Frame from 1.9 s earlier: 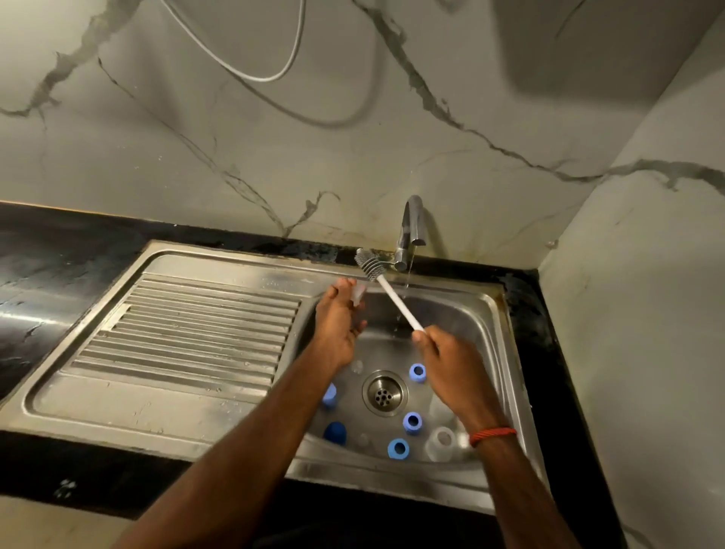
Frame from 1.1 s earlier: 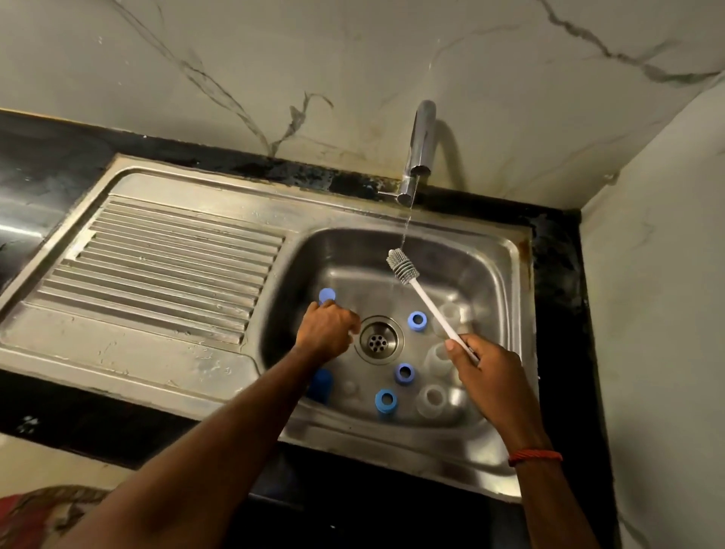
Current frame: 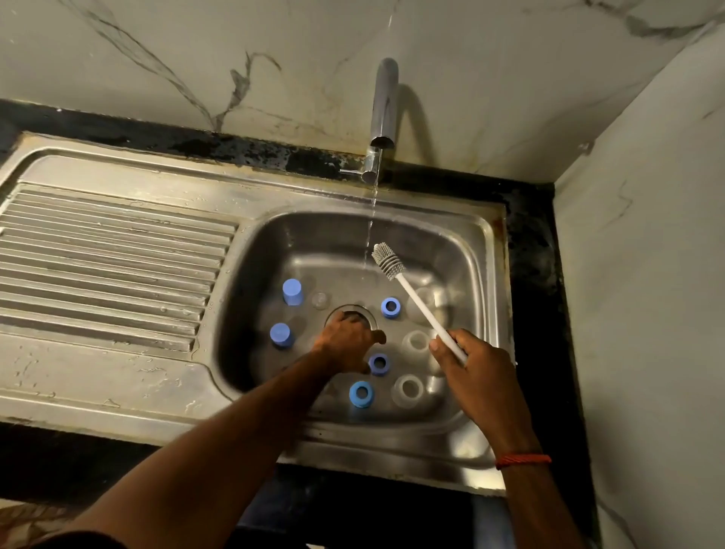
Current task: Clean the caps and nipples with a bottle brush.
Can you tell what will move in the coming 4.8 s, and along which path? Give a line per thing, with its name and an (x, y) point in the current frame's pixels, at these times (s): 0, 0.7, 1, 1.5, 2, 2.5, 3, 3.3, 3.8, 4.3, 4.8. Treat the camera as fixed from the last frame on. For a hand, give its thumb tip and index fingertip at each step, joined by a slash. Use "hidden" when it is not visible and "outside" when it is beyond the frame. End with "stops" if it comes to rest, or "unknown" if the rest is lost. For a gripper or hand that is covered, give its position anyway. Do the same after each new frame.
white bottle brush with grey bristles: (428, 314) (415, 256) (416, 264) (389, 288) (357, 271) (357, 268) (349, 258) (369, 252) (319, 259) (319, 274) (284, 273)
periwinkle blue bottle collar ring: (378, 363) (371, 322) (359, 297) (336, 246) (314, 226) (284, 200) (290, 207) (276, 200) (255, 206) (248, 193) (244, 181)
left hand: (369, 370)/(381, 338) (369, 332)/(377, 308) (365, 313)/(362, 280) (350, 271)/(346, 239) (337, 245)/(331, 225) (310, 229)/(301, 190) (312, 231)/(303, 198) (297, 214)/(290, 195) (243, 183)/(285, 205) (232, 177)/(268, 182) (235, 169)/(269, 169)
right hand: (433, 338)/(436, 343) (432, 286)/(432, 263) (434, 297)/(432, 274) (411, 326)/(403, 307) (376, 315)/(373, 301) (378, 306)/(376, 286) (362, 311)/(362, 280) (383, 302)/(387, 278) (334, 307)/(339, 279) (349, 318)/(350, 281) (306, 291)/(286, 307)

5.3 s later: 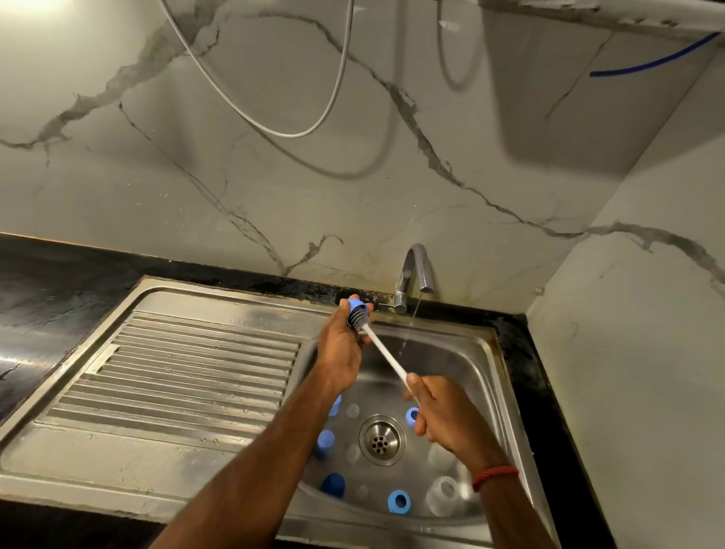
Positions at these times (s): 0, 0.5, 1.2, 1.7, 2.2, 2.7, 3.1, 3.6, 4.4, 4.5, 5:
white bottle brush with grey bristles: (393, 362) (407, 349) (396, 355) (398, 339) (394, 349) (399, 362) (400, 352) (419, 345) (400, 355) (395, 345) (389, 347)
periwinkle blue bottle collar ring: (356, 309) (347, 309) (342, 306) (363, 317) (358, 318) (344, 309) (358, 315) (343, 318) (341, 319) (351, 321) (350, 314)
left hand: (345, 304)/(362, 302) (338, 305)/(357, 300) (331, 300)/(351, 300) (350, 306)/(360, 305) (344, 301)/(362, 306) (338, 301)/(357, 302) (350, 299)/(369, 304) (336, 306)/(352, 307) (325, 289)/(353, 305) (334, 291)/(357, 315) (336, 286)/(354, 307)
right hand: (413, 370)/(408, 392) (429, 372)/(436, 352) (414, 372)/(412, 382) (412, 363)/(411, 376) (405, 375)/(402, 372) (415, 386)/(411, 387) (414, 377)/(411, 384) (434, 371)/(436, 372) (420, 377)/(416, 393) (411, 368)/(405, 382) (402, 374)/(389, 380)

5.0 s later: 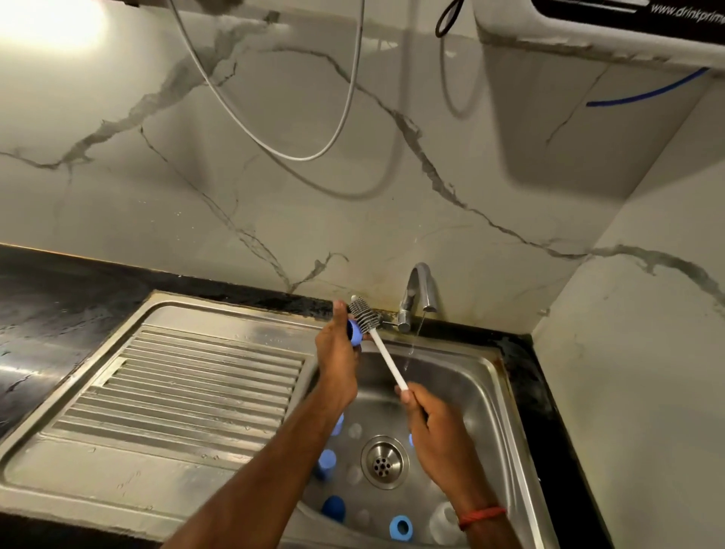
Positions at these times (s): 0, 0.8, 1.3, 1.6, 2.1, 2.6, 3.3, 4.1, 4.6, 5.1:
white bottle brush with grey bristles: (392, 366) (396, 368) (388, 379) (389, 374) (411, 381) (444, 389) (464, 419) (463, 418) (443, 399) (450, 385)
periwinkle blue bottle collar ring: (353, 332) (357, 328) (345, 320) (353, 316) (357, 328) (386, 379) (406, 427) (419, 492) stops
light blue bottle cap: (326, 462) (326, 462) (326, 462) (326, 462) (326, 462) (326, 462) (326, 462) (326, 462) (342, 445) (359, 428)
left hand: (340, 304)/(358, 325) (333, 309)/(363, 311) (318, 306)/(363, 317) (331, 305)/(374, 315) (339, 318)/(379, 325) (394, 363)/(383, 365) (408, 437)/(407, 421) (422, 482)/(412, 455) (335, 458)/(339, 447) (355, 428)/(354, 416)
right hand: (404, 394)/(391, 399) (406, 396)/(394, 400) (408, 404)/(403, 387) (406, 400)/(402, 381) (424, 404)/(420, 399) (451, 412)/(449, 416) (473, 443)/(468, 434) (480, 450)/(473, 428) (458, 426)/(455, 421) (467, 414)/(462, 406)

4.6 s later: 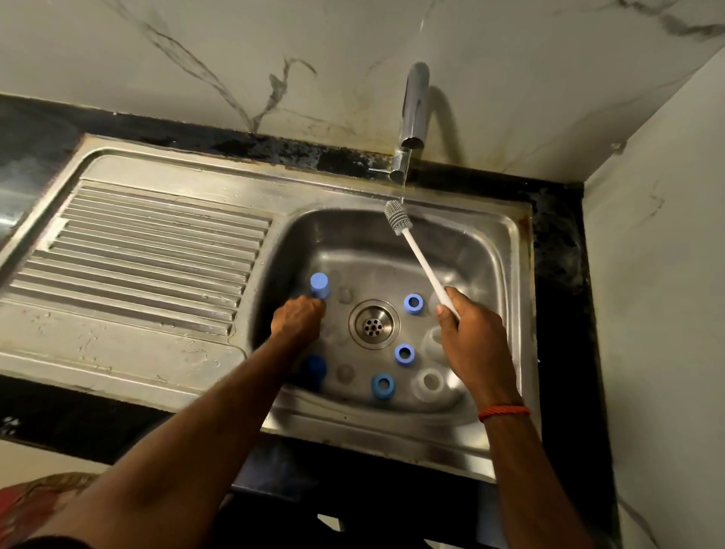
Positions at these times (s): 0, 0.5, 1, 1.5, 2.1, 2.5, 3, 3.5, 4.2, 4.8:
white bottle brush with grey bristles: (429, 272) (437, 256) (365, 289) (337, 274) (316, 260) (303, 256) (315, 256) (300, 258) (406, 228) (324, 253)
light blue bottle cap: (319, 313) (332, 298) (311, 256) (292, 243) (259, 220) (249, 212) (271, 184) (266, 188) (279, 200) (283, 202)
left hand: (313, 323)/(320, 311) (328, 298)/(329, 285) (294, 229)/(322, 221) (273, 219)/(299, 214) (251, 195)/(262, 202) (242, 191)/(250, 197) (260, 150)/(271, 151) (244, 152)/(264, 156) (260, 181)/(284, 184) (270, 189)/(293, 192)
right hand: (442, 304)/(441, 298) (454, 293)/(451, 282) (390, 314)/(381, 317) (364, 304)/(360, 293) (346, 287)/(357, 270) (337, 278)/(340, 267) (332, 298)/(339, 273) (320, 286)/(319, 276) (419, 265)/(411, 280) (347, 280)/(345, 267)

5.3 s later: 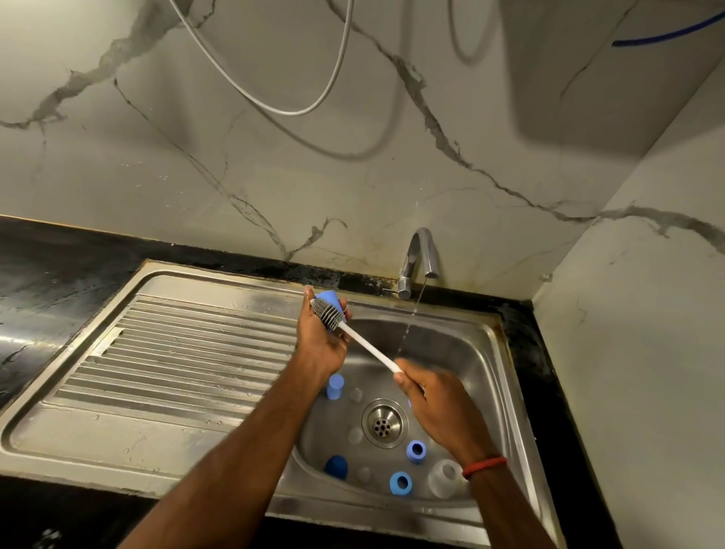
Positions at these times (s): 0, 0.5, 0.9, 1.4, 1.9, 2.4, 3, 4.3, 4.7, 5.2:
white bottle brush with grey bristles: (375, 352) (376, 339) (380, 344) (383, 356) (383, 350) (380, 340) (402, 349) (379, 347) (380, 347) (386, 334)
left hand: (313, 286)/(340, 297) (314, 289)/(351, 293) (309, 274)/(348, 285) (285, 282)/(333, 277) (301, 291)/(326, 299) (325, 297)/(329, 298) (304, 288)/(320, 299) (332, 293)/(351, 303) (315, 294)/(355, 299) (321, 295)/(343, 297)
right hand: (398, 371)/(390, 362) (396, 363)/(389, 351) (398, 371)/(388, 369) (401, 383)/(392, 388) (400, 380)/(390, 371) (399, 367)/(393, 348) (422, 375)/(414, 371) (397, 372)/(391, 356) (396, 376)/(389, 377) (411, 355)/(412, 336)

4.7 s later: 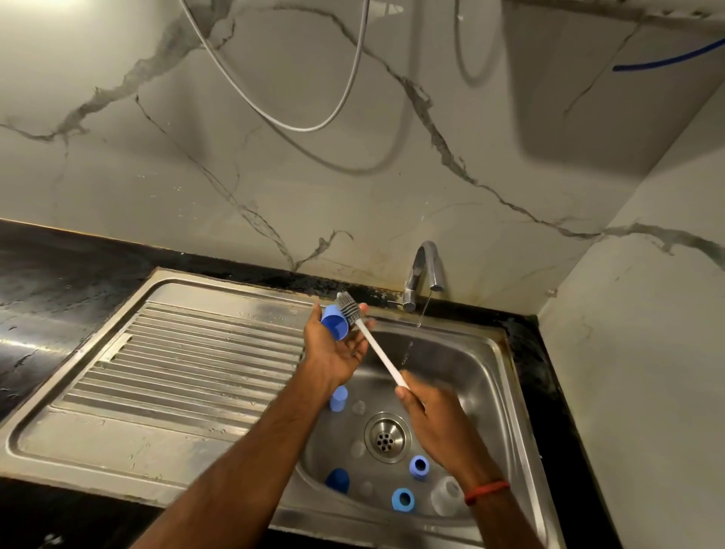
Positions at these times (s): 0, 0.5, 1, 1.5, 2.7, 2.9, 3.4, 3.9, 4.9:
white bottle brush with grey bristles: (384, 358) (390, 345) (385, 349) (403, 378) (457, 396) (457, 381) (459, 357) (463, 364) (471, 372)
light blue bottle cap: (334, 321) (342, 318) (348, 308) (338, 327) hidden hidden hidden (358, 422) (358, 422)
clear plastic baby bottle: hidden hidden hidden hidden (452, 404) (452, 404) (452, 404) (452, 404) (392, 343)
left hand: (322, 304)/(360, 310) (327, 305)/(349, 308) (330, 295)/(346, 298) (331, 310)/(340, 321) (338, 426)/(342, 420) (338, 428)/(343, 423) (420, 395)/(415, 380) (448, 411)/(455, 386) (404, 365)/(402, 339)
right hand: (399, 387)/(392, 388) (415, 366)/(416, 347) (400, 372)/(395, 364) (420, 393)/(414, 399) (470, 418)/(468, 410) (472, 401)/(468, 396) (472, 372)/(470, 368) (477, 380)/(472, 377) (486, 380)/(480, 369)

